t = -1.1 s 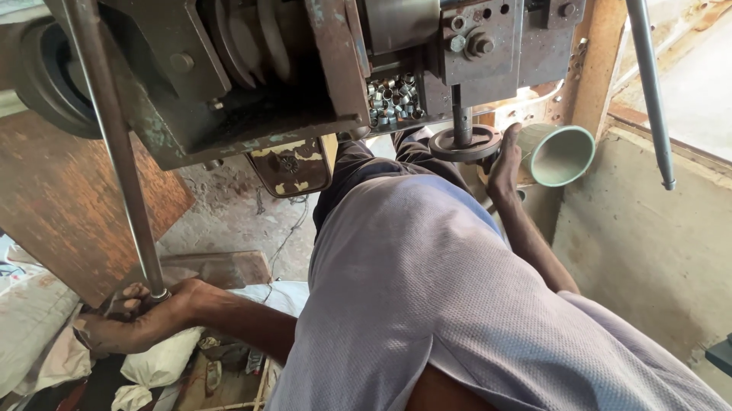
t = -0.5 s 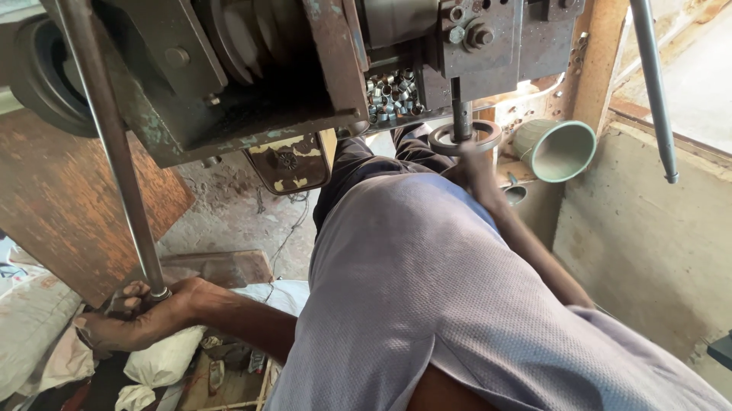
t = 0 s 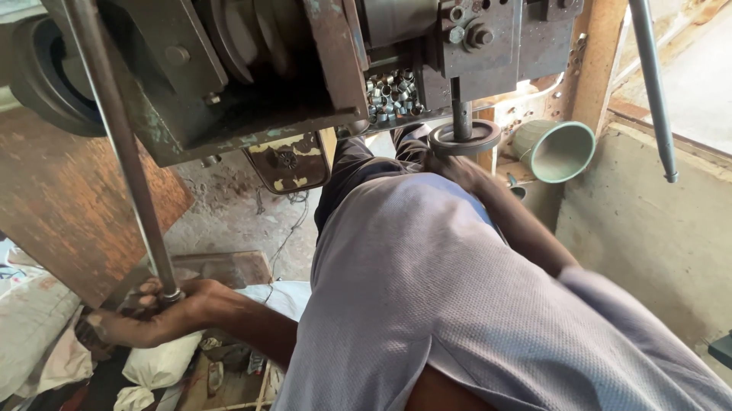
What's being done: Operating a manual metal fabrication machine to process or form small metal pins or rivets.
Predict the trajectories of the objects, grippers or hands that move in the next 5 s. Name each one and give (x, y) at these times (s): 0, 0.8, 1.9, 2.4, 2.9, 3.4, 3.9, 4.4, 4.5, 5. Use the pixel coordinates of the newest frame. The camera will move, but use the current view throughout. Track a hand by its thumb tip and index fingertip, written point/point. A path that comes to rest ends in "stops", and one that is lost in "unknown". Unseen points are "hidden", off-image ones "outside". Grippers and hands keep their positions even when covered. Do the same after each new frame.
left hand: (103, 326)/(124, 306) (87, 325)/(110, 308) (98, 328)/(121, 311) (104, 325)/(127, 307) (90, 327)/(113, 308) (92, 328)/(111, 309) (95, 326)/(116, 307) (106, 323)/(128, 306) (112, 324)/(131, 302) (99, 323)/(118, 301)
right hand: (438, 167)/(431, 168) (449, 157)/(443, 162) (461, 151)/(455, 149) (444, 149)/(438, 146) (442, 161)/(441, 154) (519, 121)/(477, 135) (445, 148)/(442, 158) (438, 163)/(439, 158) (443, 150)/(446, 143) (469, 150)/(464, 150)

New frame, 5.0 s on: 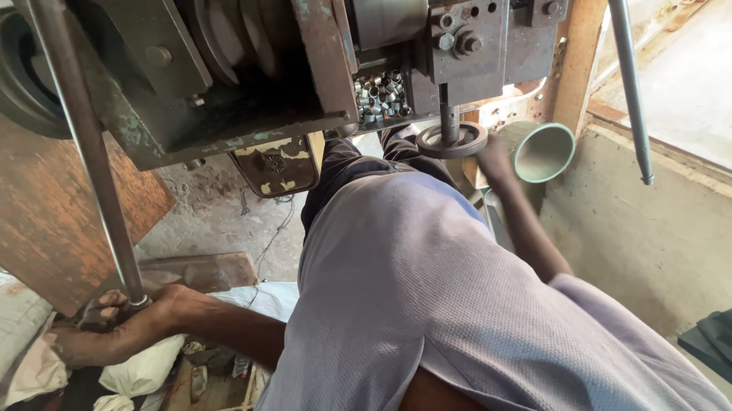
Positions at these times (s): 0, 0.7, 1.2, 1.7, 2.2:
long steel machine lever: (95, 151) (92, 154) (92, 152) (108, 157) (96, 161)
left hand: (68, 344)/(88, 319) (65, 345)/(89, 318) (65, 343)/(85, 314) (82, 338)/(104, 319) (58, 342)/(79, 319)
right hand: (451, 152)/(446, 151) (506, 122)/(466, 138) (425, 152)/(417, 154) (428, 149)/(428, 154) (462, 152)/(456, 149)

